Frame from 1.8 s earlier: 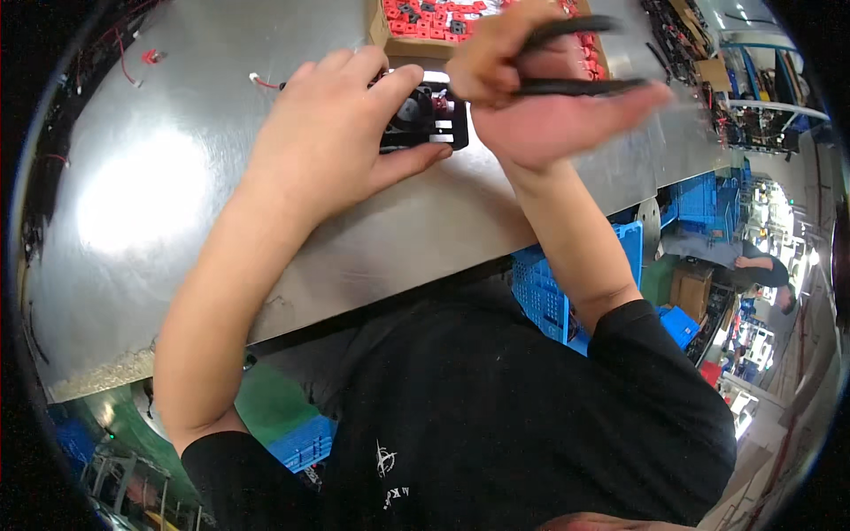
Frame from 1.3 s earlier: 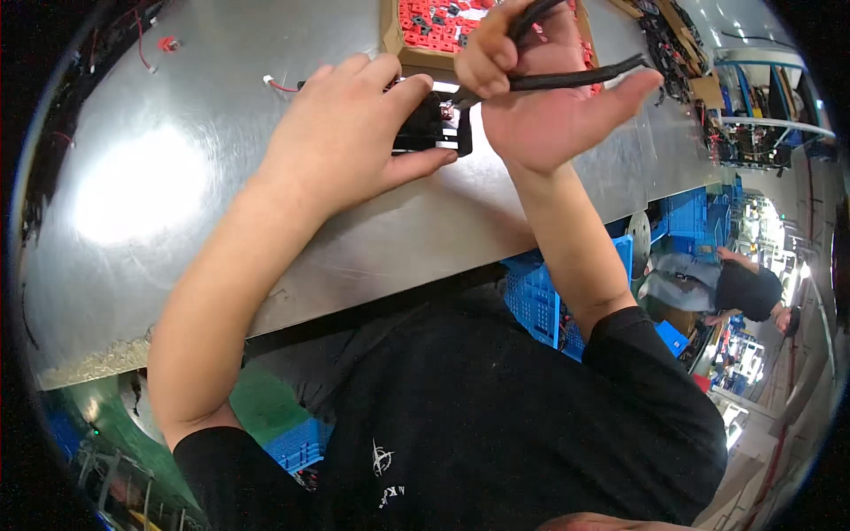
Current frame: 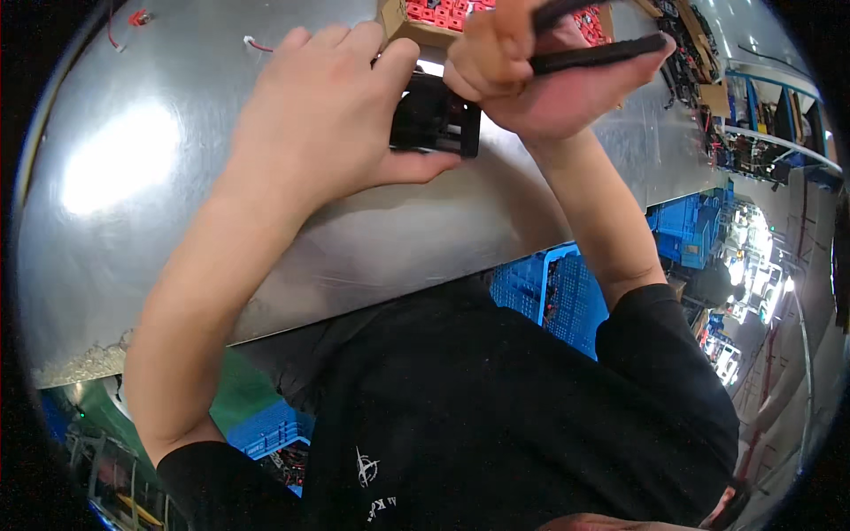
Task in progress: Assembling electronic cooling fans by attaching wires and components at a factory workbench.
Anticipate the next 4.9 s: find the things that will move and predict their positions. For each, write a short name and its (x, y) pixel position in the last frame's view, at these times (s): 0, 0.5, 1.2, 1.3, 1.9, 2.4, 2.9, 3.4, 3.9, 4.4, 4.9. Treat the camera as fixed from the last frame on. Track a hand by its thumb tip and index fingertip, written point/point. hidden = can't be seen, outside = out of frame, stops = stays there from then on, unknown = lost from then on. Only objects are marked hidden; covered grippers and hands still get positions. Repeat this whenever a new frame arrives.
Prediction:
black dual-fan assembly: (418, 113) (416, 118) (421, 123) (422, 122) (426, 121) (427, 121) (430, 127) (417, 113) stops
black-handled cutting pliers: (547, 48) (554, 34) (547, 68) (534, 69) (533, 85) (535, 86) (554, 93) (566, 82) (566, 84) (543, 85) (541, 87)
left hand: (426, 149)/(392, 66) (416, 159)/(409, 43) (429, 163)/(386, 89) (426, 164)/(386, 87) (430, 160)/(389, 89) (427, 157)/(387, 89) (425, 161)/(381, 95) (423, 149)/(386, 77) (419, 150)/(384, 76) (425, 149)/(382, 84) (429, 148)/(384, 83)
right hand: (668, 38)/(510, 36) outside/(529, 86) (712, 125)/(523, 14) (687, 110)/(537, 9) (676, 149)/(527, 24) (662, 150)/(564, 59) (584, 153)/(491, 104) (681, 179)/(567, 44) (686, 201)/(520, 26) (698, 79)/(468, 24) (632, 82)/(483, 41)

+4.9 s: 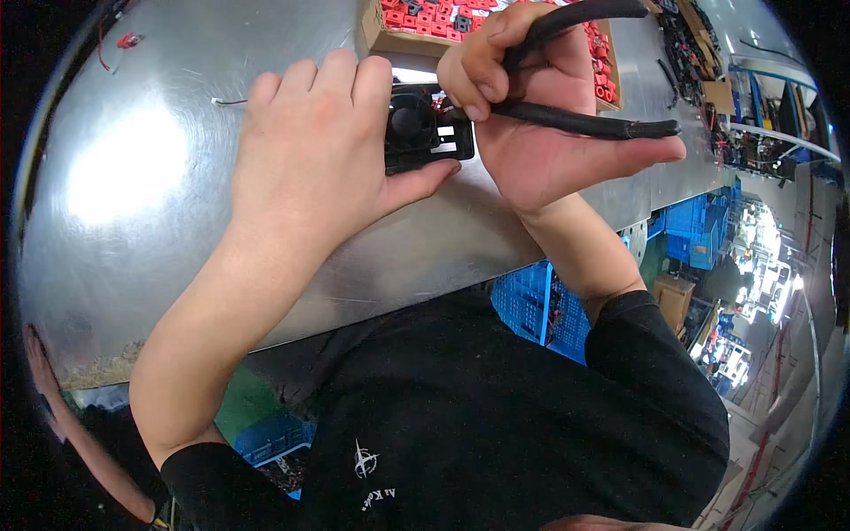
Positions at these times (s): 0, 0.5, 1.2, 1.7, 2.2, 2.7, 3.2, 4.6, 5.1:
black dual-fan assembly: (406, 126) (409, 128) (385, 152) (424, 204) (438, 138) (438, 133) (426, 150) (432, 111) (462, 152)
black-handled cutting pliers: (518, 96) (526, 88) (474, 120) (518, 193) (503, 196) (551, 70) (462, 110) (503, 149) (561, 136)
left hand: (416, 161)/(365, 97) (395, 161)/(390, 83) (393, 185)/(379, 101) (399, 176)/(458, 180) (398, 174)/(381, 100) (408, 176)/(409, 92) (409, 177)/(401, 113) (435, 151)/(394, 106) (426, 176)/(407, 116)
right hand: (617, 84)/(458, 48) (653, 106)/(465, 101) (624, 64)/(432, 156) (495, 179)/(502, 169) (474, 177)/(494, 157) (754, 201)/outside (732, 183)/outside (638, 280)/(514, 91) (807, 241)/outside

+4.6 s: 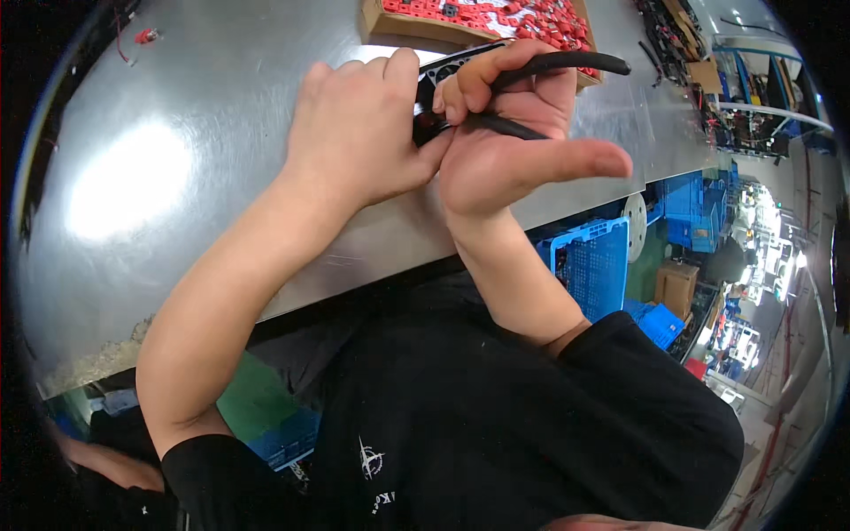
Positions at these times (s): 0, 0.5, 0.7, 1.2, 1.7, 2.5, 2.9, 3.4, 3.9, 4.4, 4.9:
black dual-fan assembly: (436, 90) (465, 124) (469, 134) (466, 130) (464, 129) (459, 131) (460, 130) (463, 129) (458, 131) (434, 173) (454, 178)
black-handled cutting pliers: (502, 106) (549, 86) (519, 101) (507, 76) (508, 84) (499, 100) (498, 105) (504, 100) (500, 100) (595, 158) (553, 178)
left hand: (440, 126)/(402, 87) (433, 149)/(414, 95) (432, 148)/(419, 94) (435, 149)/(426, 99) (435, 149)/(420, 98) (440, 150)/(418, 99) (428, 146)/(419, 109) (439, 149)/(420, 100) (430, 148)/(436, 101) (424, 152)/(486, 78) (442, 252)/(467, 130)
right hand: (637, 216)/(507, 59) (775, 141)/outside (760, 95)/outside (701, 30)/outside (708, 43)/outside (725, 95)/outside (718, 91)/outside (726, 85)/outside (720, 85)/(493, 6) (666, 163)/(551, 218) (704, 157)/(597, 216)

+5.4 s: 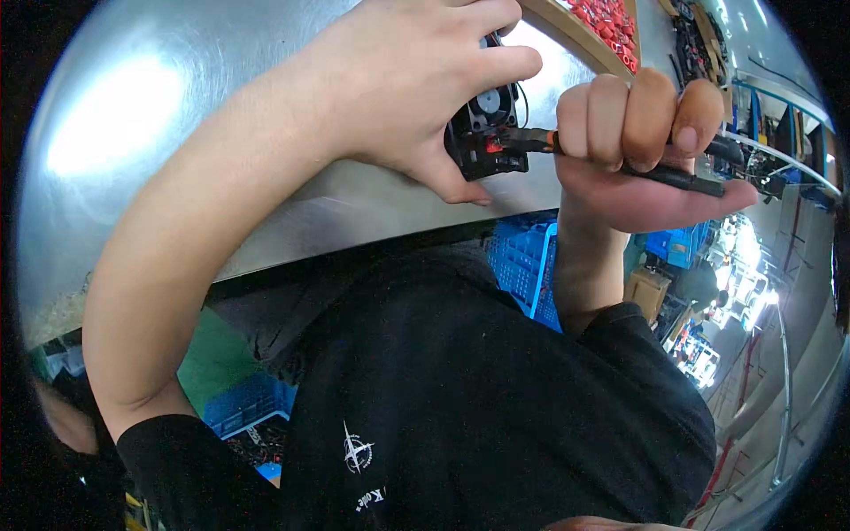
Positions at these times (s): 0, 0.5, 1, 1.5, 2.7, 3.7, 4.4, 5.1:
black dual-fan assembly: (486, 106) (480, 106) (471, 87) (472, 65) (652, 294) hidden hidden hidden
black-handled cutting pliers: (611, 157) (606, 171) (641, 140) (649, 135) hidden outside (677, 38) (642, 75)
left hand: (478, 193)/(507, 71) (465, 186)/(508, 66) (429, 123)/(515, 68) (445, 137)/(541, 53) (634, 262)/(645, 225) unknown
right hand: (765, 223)/(691, 155) (744, 280)/(698, 159) (762, 220)/(758, 123) (739, 208)/(683, 84) outside outside (640, 9)/(657, 20) outside

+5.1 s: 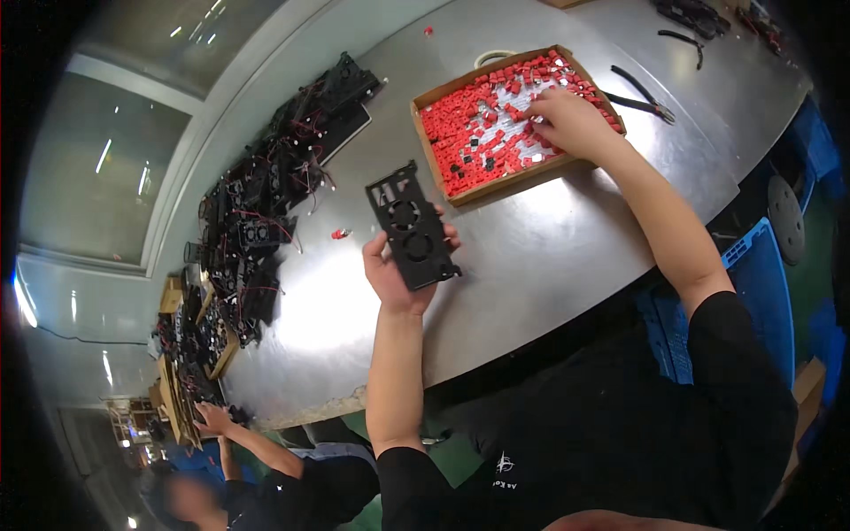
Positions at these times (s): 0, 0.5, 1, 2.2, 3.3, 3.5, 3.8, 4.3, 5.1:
black dual-fan assembly: (410, 227) (453, 246) (474, 259) (478, 260) (499, 276) (493, 278) (480, 273) (488, 269) (500, 266)
red terminal post: hidden (511, 136) (488, 212) (487, 226) hidden hidden (494, 251) hidden hidden
left hand: (372, 234)/(420, 198) (417, 231)/(467, 204) (453, 241)/(469, 212) (500, 275)/(460, 217) (509, 295)/(492, 244) (502, 300)/(489, 246) (496, 298)/(476, 240) (495, 290)/(492, 237) (508, 293)/(504, 236)
right hand: (535, 127)/(528, 116) (513, 148)/(511, 135) (490, 225)/(491, 207) (488, 239)/(486, 222) (516, 245)/(483, 231) (518, 232)/(491, 214) (513, 244)/(499, 228) (503, 242)/(497, 234) (518, 266)/(512, 218)

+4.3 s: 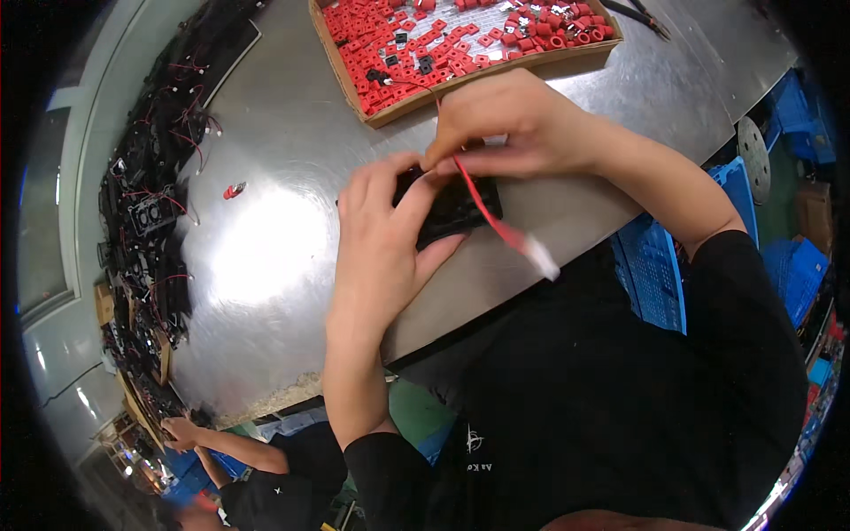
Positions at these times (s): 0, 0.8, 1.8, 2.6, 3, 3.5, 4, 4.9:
black dual-fan assembly: (438, 210) (456, 206) (460, 201) (443, 206) (444, 195) (433, 186) (422, 189) (419, 191)
red terminal post: hidden hidden hidden (481, 182) (476, 169) (465, 161) (451, 160) (450, 162)
left hand: (448, 236)/(442, 166) (467, 237)/(459, 164) (493, 225)/(460, 143) (480, 233)/(422, 162) (481, 222)/(419, 158) (473, 212)/(409, 159) (462, 212)/(398, 155) (460, 214)/(396, 151)
right hand: (460, 175)/(451, 164) (482, 207)/(471, 138) (499, 232)/(502, 165) (458, 104)/(444, 112) (463, 100)/(449, 84) (466, 36)/(461, 27) (487, 27)/(474, 12) (488, 36)/(484, 29)

